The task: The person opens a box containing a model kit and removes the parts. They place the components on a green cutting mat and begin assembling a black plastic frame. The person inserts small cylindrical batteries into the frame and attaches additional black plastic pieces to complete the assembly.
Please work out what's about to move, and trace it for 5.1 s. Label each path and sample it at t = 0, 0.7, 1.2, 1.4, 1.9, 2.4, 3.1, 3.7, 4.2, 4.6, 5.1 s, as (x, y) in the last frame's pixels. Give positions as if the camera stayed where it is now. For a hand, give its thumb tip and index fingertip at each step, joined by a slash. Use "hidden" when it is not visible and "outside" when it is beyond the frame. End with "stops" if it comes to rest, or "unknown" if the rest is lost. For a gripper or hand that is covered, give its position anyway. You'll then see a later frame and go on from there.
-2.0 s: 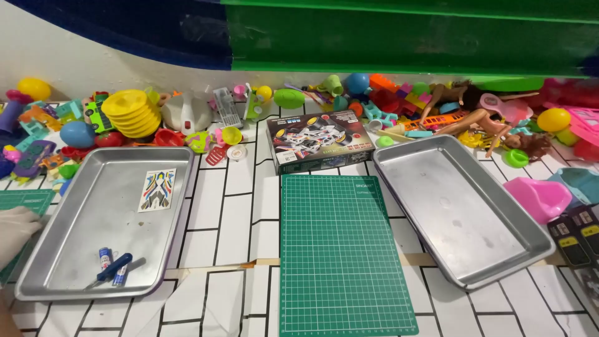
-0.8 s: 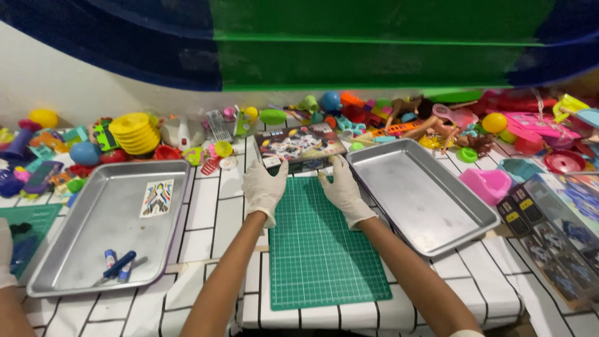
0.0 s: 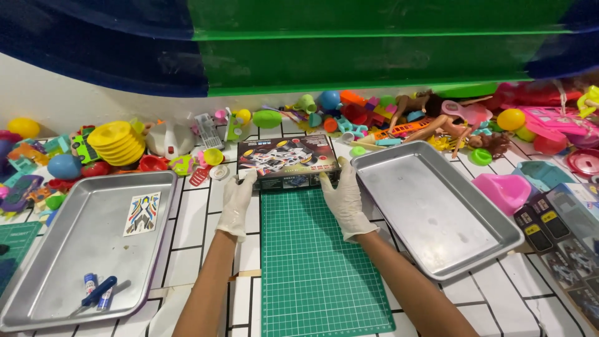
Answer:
printed model kit box lid: (286, 160) (287, 181) (304, 192) (309, 193) (310, 204) (305, 195) (301, 164) (265, 198) (274, 269) (288, 255) (255, 253)
gray cardboard box base: hidden hidden hidden hidden hidden hidden (297, 213) (341, 192) (304, 180) (341, 188) (324, 237)
black plastic car chassis: hidden hidden hidden hidden hidden hidden hidden hidden (325, 175) (366, 182) (346, 230)
yellow plastic car body: hidden hidden hidden hidden hidden hidden hidden hidden (333, 188) (376, 200) (363, 253)
sticker sheet with blue logo: hidden hidden hidden hidden hidden hidden hidden hidden (290, 177) (319, 181) (305, 231)
small wheels and kit parts: hidden hidden hidden hidden hidden hidden hidden hidden (263, 185) (282, 189) (271, 245)
left hand: (258, 173)/(250, 177) (245, 177)/(230, 171) (263, 191)/(254, 214) (266, 168)/(248, 170) (276, 207)/(252, 214) (268, 195)/(252, 205) (254, 162)/(241, 168) (193, 206)/(190, 186) (196, 272)/(199, 249) (215, 263)/(216, 239) (232, 262)/(230, 238)
right hand: (322, 173)/(340, 157) (331, 195)/(340, 195) (313, 175)/(325, 162) (325, 193)/(350, 188) (341, 209)/(360, 215) (336, 189)/(350, 187) (344, 164)/(354, 150) (357, 171)/(355, 163) (367, 176)/(362, 180) (412, 182)/(407, 192) (392, 224)/(382, 224)

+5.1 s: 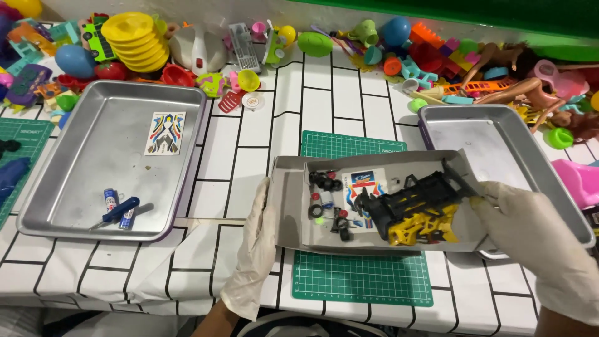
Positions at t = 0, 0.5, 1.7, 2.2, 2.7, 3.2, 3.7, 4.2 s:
printed model kit box lid: (288, 201) (342, 203) (346, 211) (350, 214) (368, 234) (564, 154) (541, 125) (557, 108)
gray cardboard box base: (388, 203) (344, 203) (348, 210) (351, 214) (366, 233) (577, 155) (552, 132) (565, 114)
black plastic car chassis: (412, 199) (347, 197) (347, 197) (347, 197) (380, 222) (552, 167) (519, 193) (519, 193)
yellow plastic car body: (423, 227) (365, 230) (365, 230) (365, 230) (377, 261) (541, 194) (576, 205) (576, 205)
sticker sheet with blue logo: (363, 192) (323, 215) (323, 215) (323, 215) (339, 226) (580, 126) hidden hidden
small wheels and kit parts: (328, 203) (293, 199) (293, 199) (293, 199) (317, 190) (491, 113) (486, 153) (486, 153)
left hand: (269, 210)/(267, 181) (280, 212)/(275, 190) (277, 215)/(277, 203) (276, 220)/(264, 181) (294, 201)/(266, 154) (322, 220)/(299, 179) stops
right hand: (475, 204)/(456, 200) (416, 210)/(422, 173) (405, 183)/(405, 168) (347, 182)/(348, 174) (373, 200)/(372, 194) (592, 133)/outside (589, 159)/(589, 156) outside

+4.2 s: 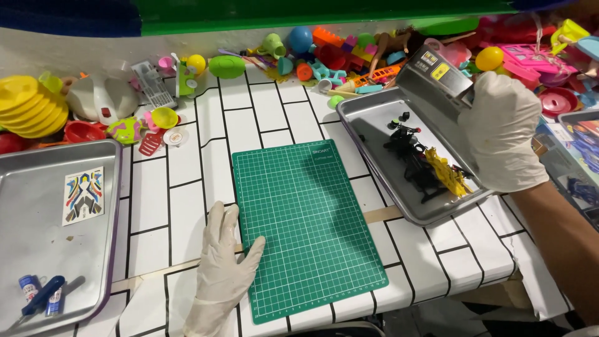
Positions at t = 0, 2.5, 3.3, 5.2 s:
gray cardboard box base: (438, 86) (164, 217) stops
black plastic car chassis: (419, 168) (419, 168) (414, 172) (281, 238)
left hand: (262, 240)/(234, 206) (276, 281)/(255, 247) (275, 275)/(257, 247) (286, 278)/(272, 240)
right hand: (484, 108)/(487, 100) (434, 140)/(418, 123) (389, 169)/(400, 145) (417, 143)/(423, 120)

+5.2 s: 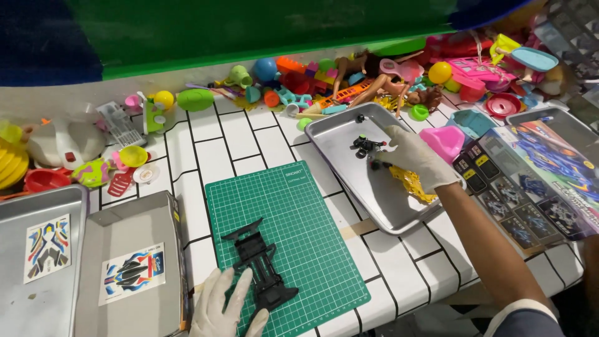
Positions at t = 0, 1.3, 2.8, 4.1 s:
left hand: (267, 305)/(249, 268) (272, 300)/(244, 256) stops
right hand: (381, 156)/(384, 134) (383, 146)/(373, 145) (378, 140)/(362, 133) (407, 162)/(398, 160)

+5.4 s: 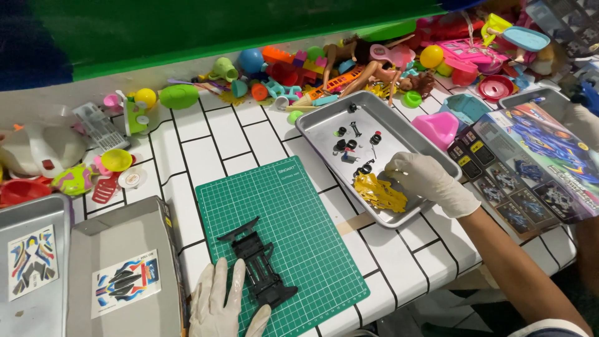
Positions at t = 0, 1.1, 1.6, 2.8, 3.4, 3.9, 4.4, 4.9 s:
left hand: (269, 302)/(240, 260) (266, 308)/(227, 260) (273, 302)/(236, 257) (286, 305)/(237, 254) stops
right hand: (392, 172)/(387, 173) (301, 234)/(297, 232) (293, 241)/(290, 241) (261, 251)/(238, 234) (262, 245)/(235, 228) (257, 256)/(236, 238) (261, 254)/(239, 236) (261, 256)/(243, 239)

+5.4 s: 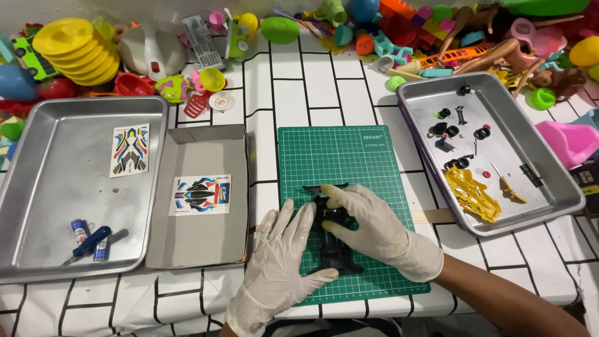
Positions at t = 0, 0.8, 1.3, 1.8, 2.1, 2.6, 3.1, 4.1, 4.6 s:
right hand: (327, 222)/(323, 185) (333, 219)/(324, 192) (327, 218)/(324, 189) (333, 222)/(326, 196) (332, 216)/(328, 191) (355, 201)/(337, 187) (349, 206)/(328, 190) (356, 198)/(335, 188) (352, 216)/(324, 201)

